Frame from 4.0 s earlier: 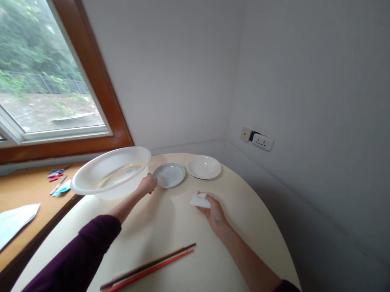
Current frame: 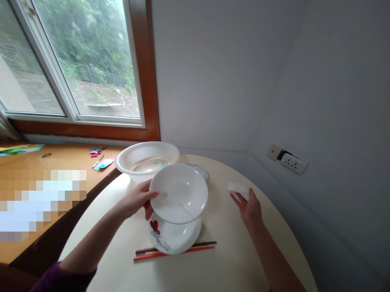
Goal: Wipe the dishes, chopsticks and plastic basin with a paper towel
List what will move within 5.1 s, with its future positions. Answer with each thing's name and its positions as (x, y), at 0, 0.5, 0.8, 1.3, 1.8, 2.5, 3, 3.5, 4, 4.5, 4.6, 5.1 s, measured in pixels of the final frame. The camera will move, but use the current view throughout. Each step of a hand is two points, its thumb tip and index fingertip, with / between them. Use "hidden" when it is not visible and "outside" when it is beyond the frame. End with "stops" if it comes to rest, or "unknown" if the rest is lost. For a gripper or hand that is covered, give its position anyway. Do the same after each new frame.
white paper towel: (238, 190) (222, 159) (216, 157) (230, 157) (208, 158) (195, 177) (222, 165) (195, 160) (189, 161) (204, 158) (204, 158) (182, 162)
plain white dish with a crack: (179, 193) (191, 167) (186, 166) (182, 172) (191, 185) (186, 177) (191, 179) (188, 185) (184, 185) stops
left hand: (162, 193)/(166, 182) (177, 162)/(178, 156) (166, 156)/(173, 154) (163, 155)/(173, 152) (183, 162)/(191, 159) (171, 157)/(181, 157) (179, 160)/(185, 154) (189, 168)/(192, 157) (183, 179)/(190, 160) (179, 186)/(189, 163) (179, 185)/(189, 162) (182, 179)/(189, 161)
right hand: (249, 189)/(244, 185) (223, 157)/(216, 152) (216, 157)/(211, 152) (236, 154)/(231, 149) (203, 164)/(201, 165) (200, 165)/(197, 169) (222, 157)/(224, 171) (196, 172)/(188, 164) (190, 170)/(181, 159) (210, 164)/(200, 153) (209, 165)/(199, 152) (190, 177)/(176, 159)

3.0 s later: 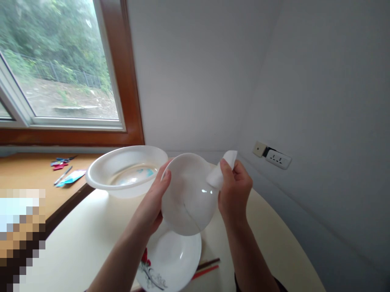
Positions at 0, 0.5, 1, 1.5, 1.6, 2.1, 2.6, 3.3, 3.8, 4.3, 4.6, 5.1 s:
white paper towel: (222, 169) (190, 166) (183, 168) (199, 162) (199, 162) (175, 171) (184, 166) (198, 173) (201, 175) (202, 178) stops
plain white dish with a crack: (189, 194) (187, 203) (182, 204) (185, 200) (185, 200) (182, 200) (183, 205) (183, 209) (179, 215) stops
left hand: (170, 168)/(175, 160) (183, 177)/(185, 162) (177, 191)/(184, 167) (172, 202)/(182, 169) (172, 201)/(181, 169) (175, 192)/(181, 167) (174, 198)/(183, 167) (173, 205)/(186, 172) (160, 207)/(181, 173) (163, 208)/(183, 176) (164, 208)/(182, 177) (166, 207)/(182, 176)
right hand: (221, 160)/(225, 176) (192, 180)/(182, 171) (185, 179)/(173, 167) (207, 169)/(194, 156) (207, 170)/(194, 156) (186, 190)/(166, 168) (190, 180)/(178, 162) (186, 177)/(193, 166) (196, 176)/(187, 180) (191, 182)/(190, 186) (192, 182)/(190, 186) (190, 183)/(187, 183)

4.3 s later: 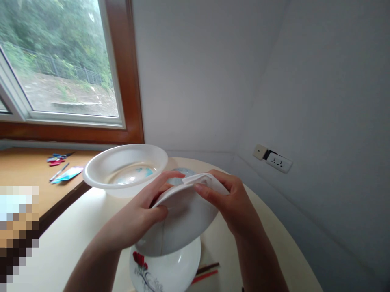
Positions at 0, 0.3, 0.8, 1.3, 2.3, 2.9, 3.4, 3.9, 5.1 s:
white paper towel: (205, 180) (205, 181) (204, 181) (204, 181) (204, 179) (204, 179) (203, 179) (197, 182) (167, 193)
plain white dish with a crack: (179, 218) (178, 217) (177, 217) (177, 218) (177, 220) (177, 220) (177, 220) (176, 219) (166, 216)
left hand: (163, 211)/(184, 177) (164, 211)/(183, 178) (166, 209)/(183, 177) (167, 210)/(181, 177) (165, 209)/(181, 178) (166, 210)/(182, 178) (167, 208)/(183, 179) (167, 209)/(187, 185) (166, 203)/(181, 199)
right hand: (193, 184)/(192, 188) (194, 184)/(192, 188) (192, 185)/(189, 185) (192, 186)/(192, 187) (192, 184)/(195, 188) (192, 183)/(193, 186) (192, 184)/(191, 186) (185, 189)/(190, 186) (179, 188)/(162, 185)

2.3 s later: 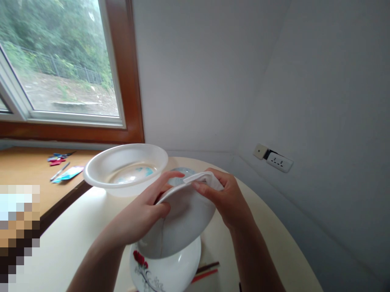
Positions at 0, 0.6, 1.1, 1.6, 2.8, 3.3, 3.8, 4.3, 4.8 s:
white paper towel: (205, 178) (205, 178) (204, 178) (198, 181) (168, 192) (191, 174) (182, 167) (153, 187) (158, 193)
plain white dish with a crack: (178, 219) (178, 219) (178, 219) (177, 218) (167, 215) (168, 206) (164, 192) (150, 173) (167, 177)
left hand: (166, 209)/(182, 177) (167, 209)/(183, 178) (168, 208)/(184, 179) (168, 208)/(188, 185) (167, 202)/(182, 198) (157, 199)/(179, 174) (148, 190)/(163, 162) (135, 177)/(133, 153) (153, 167)/(151, 152)
right hand: (193, 183)/(195, 187) (193, 183)/(194, 186) (193, 184)/(192, 186) (186, 188)/(190, 186) (180, 187)/(163, 185) (194, 176)/(190, 173) (192, 178)/(180, 163) (162, 203)/(148, 188) (159, 204)/(152, 194)

